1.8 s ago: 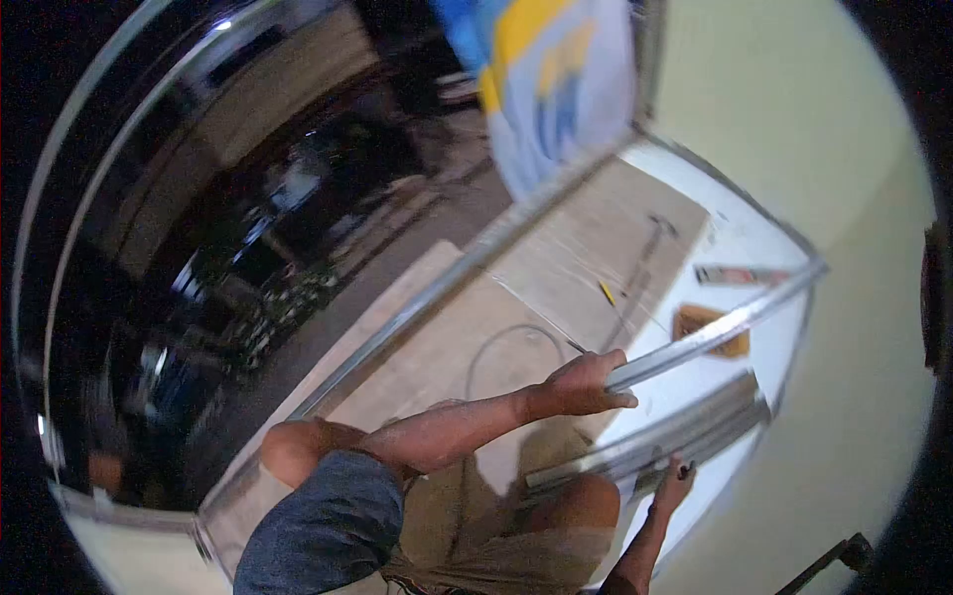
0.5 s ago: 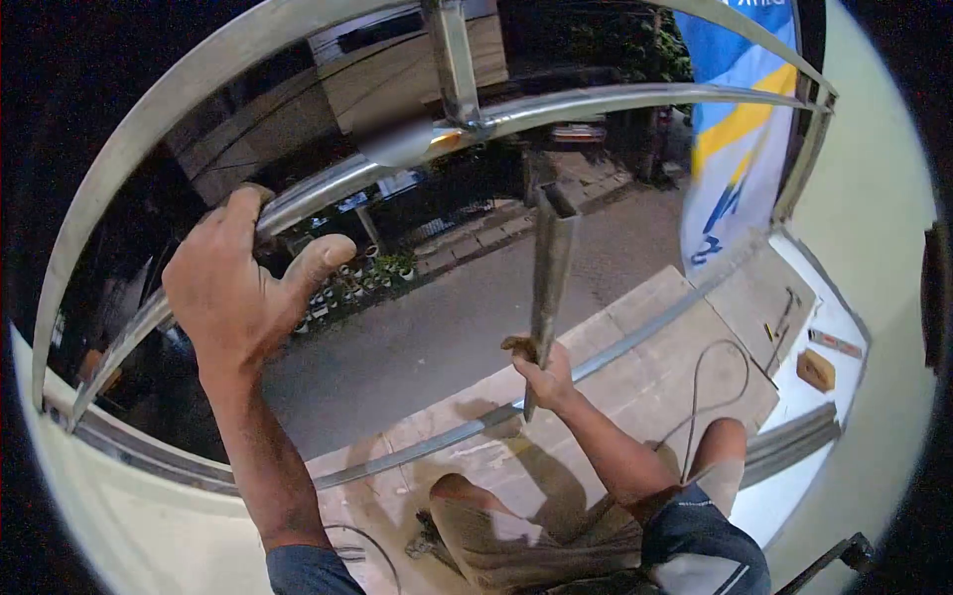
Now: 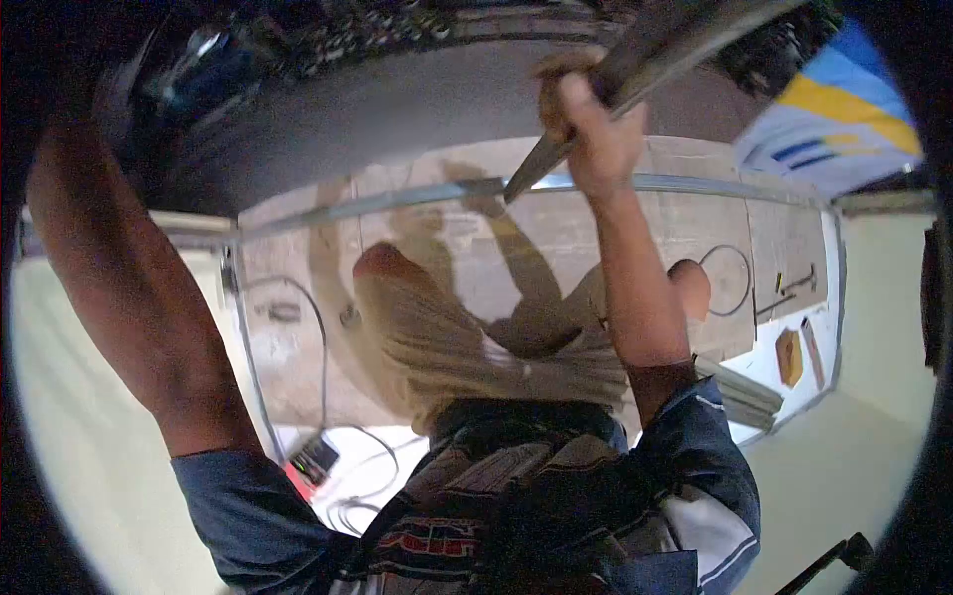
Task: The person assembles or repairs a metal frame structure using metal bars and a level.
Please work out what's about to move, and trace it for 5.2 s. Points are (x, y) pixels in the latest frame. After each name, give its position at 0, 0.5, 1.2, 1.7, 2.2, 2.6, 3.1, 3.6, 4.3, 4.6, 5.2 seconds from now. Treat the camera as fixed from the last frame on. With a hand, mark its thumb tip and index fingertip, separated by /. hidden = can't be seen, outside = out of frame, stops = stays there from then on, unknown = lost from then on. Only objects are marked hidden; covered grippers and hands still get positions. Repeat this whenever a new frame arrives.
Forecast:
rectangular steel tube: (610, 86) (581, 68) (571, 4) (554, 11) outside (550, 8) (535, 110) (522, 191) (637, 22) (644, 24) (307, 77)
right hand: (562, 78)/(543, 73) (530, 70)/(526, 71) (523, 46)/(519, 51) (507, 53)/(511, 50) (511, 56)/(517, 42) (504, 62)/(515, 45) unknown

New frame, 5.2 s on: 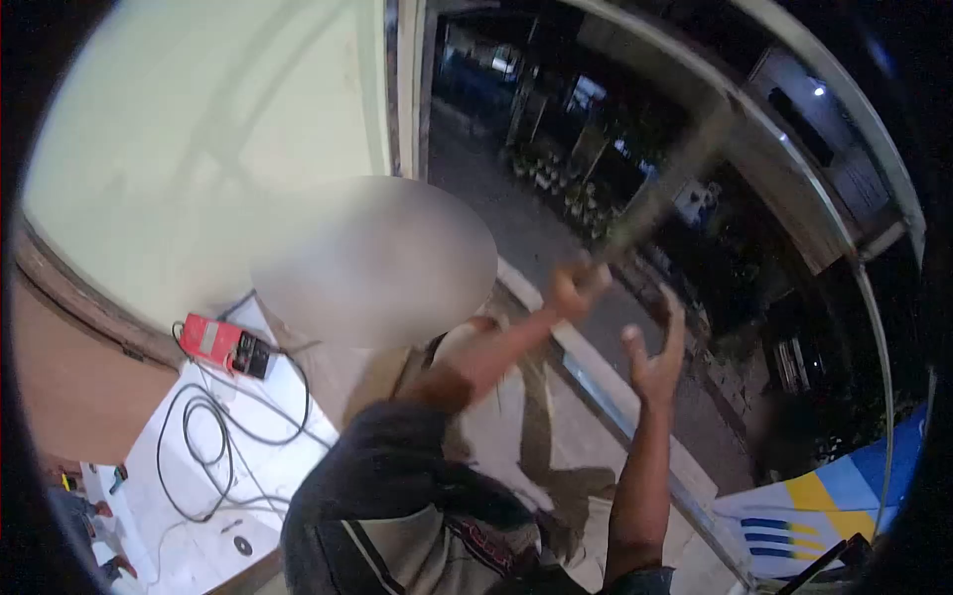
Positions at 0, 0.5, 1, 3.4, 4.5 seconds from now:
rectangular steel tube: (633, 226) (420, 168) (423, 91) (420, 165) (484, 121)
left hand: (603, 278)/(599, 276) (429, 113)/(421, 121) (434, 106)/(434, 116) (441, 124)/(430, 140) (509, 179)/(493, 188)
right hand: (634, 322)/(662, 295) (578, 416)/(590, 411) (566, 428)/(570, 424) (542, 436)/(553, 435) (576, 414)/(581, 408)

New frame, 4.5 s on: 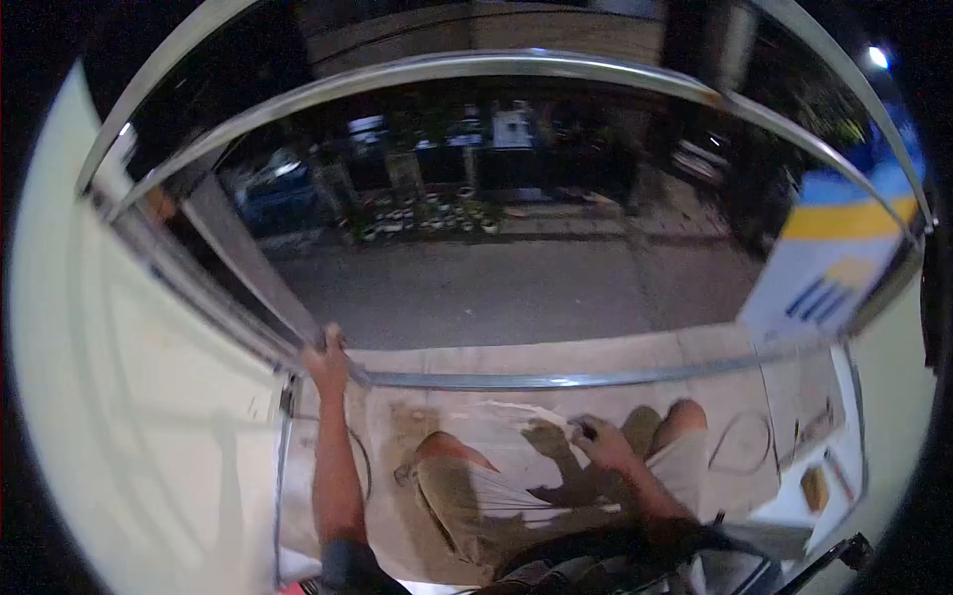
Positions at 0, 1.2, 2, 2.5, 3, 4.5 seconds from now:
rectangular steel tube: (276, 295) (701, 240) (689, 226) (709, 250) (700, 236) hidden
left hand: (338, 322)/(337, 337) (661, 308)/(650, 310) (657, 296)/(652, 293) (641, 310)/(634, 307) (644, 300)/(646, 292) unknown
right hand: (574, 433)/(574, 422) (731, 226)/(707, 230) (708, 203)/(698, 219) (733, 220)/(717, 237) (726, 215)/(712, 233) unknown

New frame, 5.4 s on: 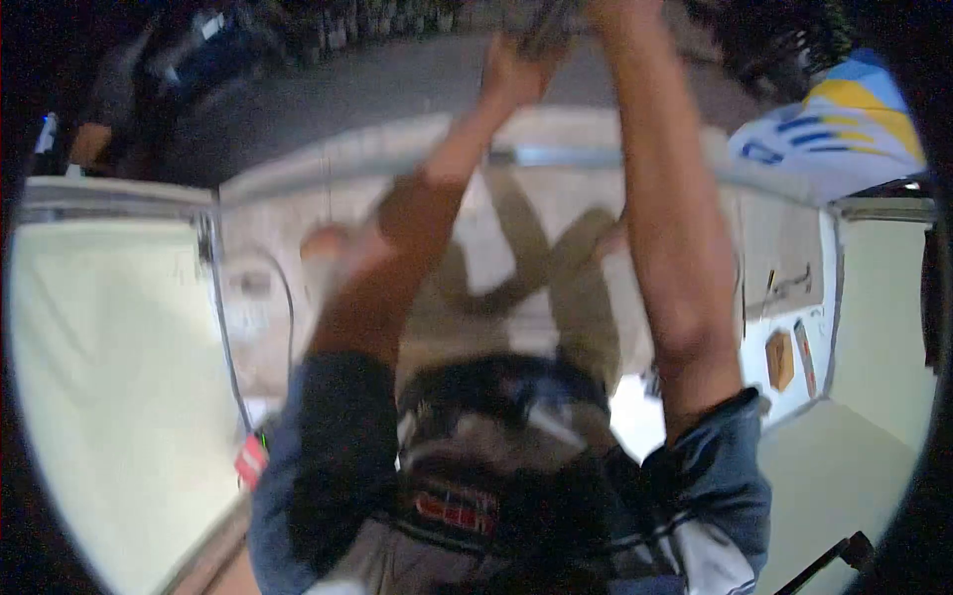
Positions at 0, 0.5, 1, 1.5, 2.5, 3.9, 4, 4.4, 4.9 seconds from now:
rectangular steel tube: (548, 22) outside outside outside outside outside outside outside outside
left hand: (566, 63)/(551, 47) (568, 47)/(534, 67) (560, 45)/(538, 62) (550, 39)/(528, 61) (525, 42)/(504, 60) (496, 36)/(493, 57) (494, 38)/(489, 61) (499, 40)/(484, 63) (489, 42)/(488, 58)

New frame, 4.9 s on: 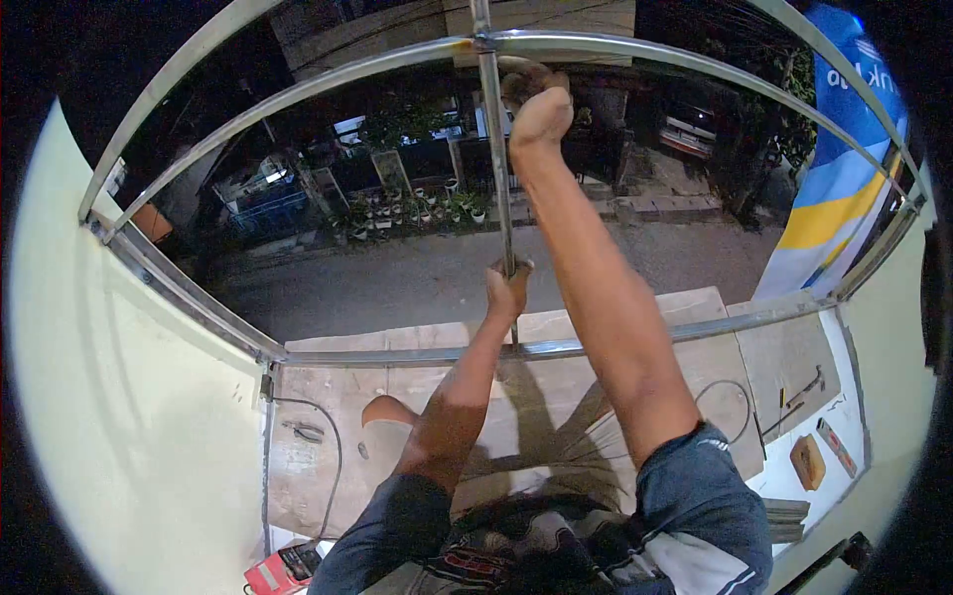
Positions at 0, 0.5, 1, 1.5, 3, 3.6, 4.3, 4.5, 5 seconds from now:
rectangular steel tube: (503, 205) (505, 206) (502, 155) (502, 137) (504, 207) (503, 156) (515, 263) (513, 309) (523, 212)
left hand: (522, 263)/(522, 274) (524, 261)/(521, 273) (528, 261)/(521, 272) (528, 264)/(522, 265) (524, 264)/(520, 271) (529, 268)/(525, 257) (528, 302)/(511, 297) (503, 357)/(499, 329) (509, 357)/(511, 345)
right hand: (545, 84)/(525, 77) (571, 95)/(537, 76) (451, 256)/(474, 236) (426, 236)/(444, 210) (600, 110)/(568, 105) (434, 251)/(452, 229) (584, 250)/(570, 263) (570, 302)/(559, 311) (574, 299)/(559, 306)

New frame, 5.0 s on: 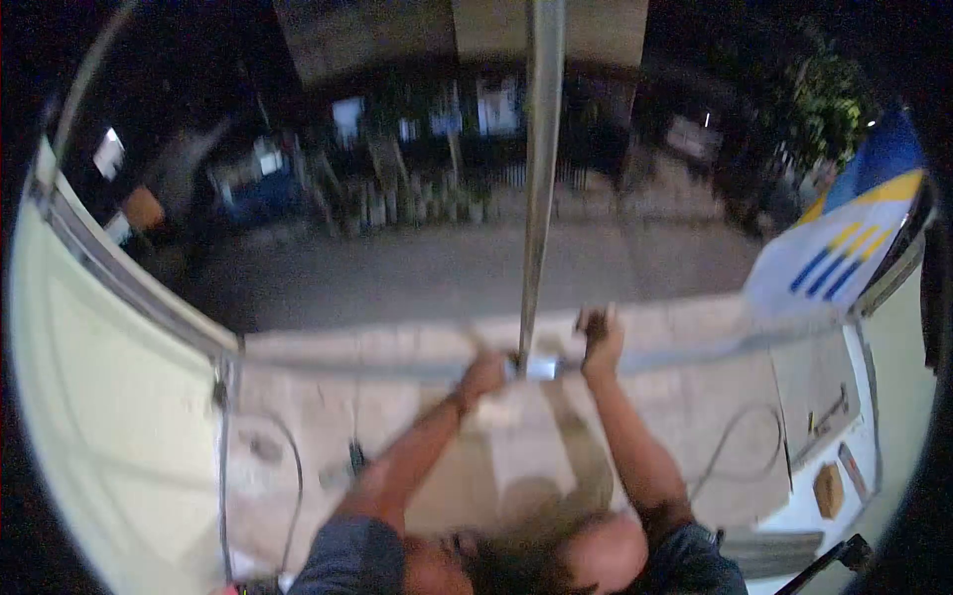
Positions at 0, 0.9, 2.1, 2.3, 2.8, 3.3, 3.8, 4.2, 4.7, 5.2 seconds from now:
rectangular steel tube: (541, 186) (536, 115) (534, 120) (535, 116) (534, 135) (536, 136) (555, 127) (576, 139) (572, 130) (560, 144)
left hand: (514, 375)/(517, 359) (526, 382)/(518, 363) (531, 387)/(521, 365) (532, 380)/(524, 356) (532, 379)/(526, 348) (531, 379)/(523, 345) stops
right hand: (616, 308)/(592, 316) (577, 307)/(558, 307) (684, 214)/(714, 85) (448, 362)/(460, 312) (467, 316)/(471, 291) (494, 340)/(496, 316) (462, 415)/(463, 397) (443, 481)/(441, 450) (331, 236)/(351, 219) (396, 22)/(418, 22)

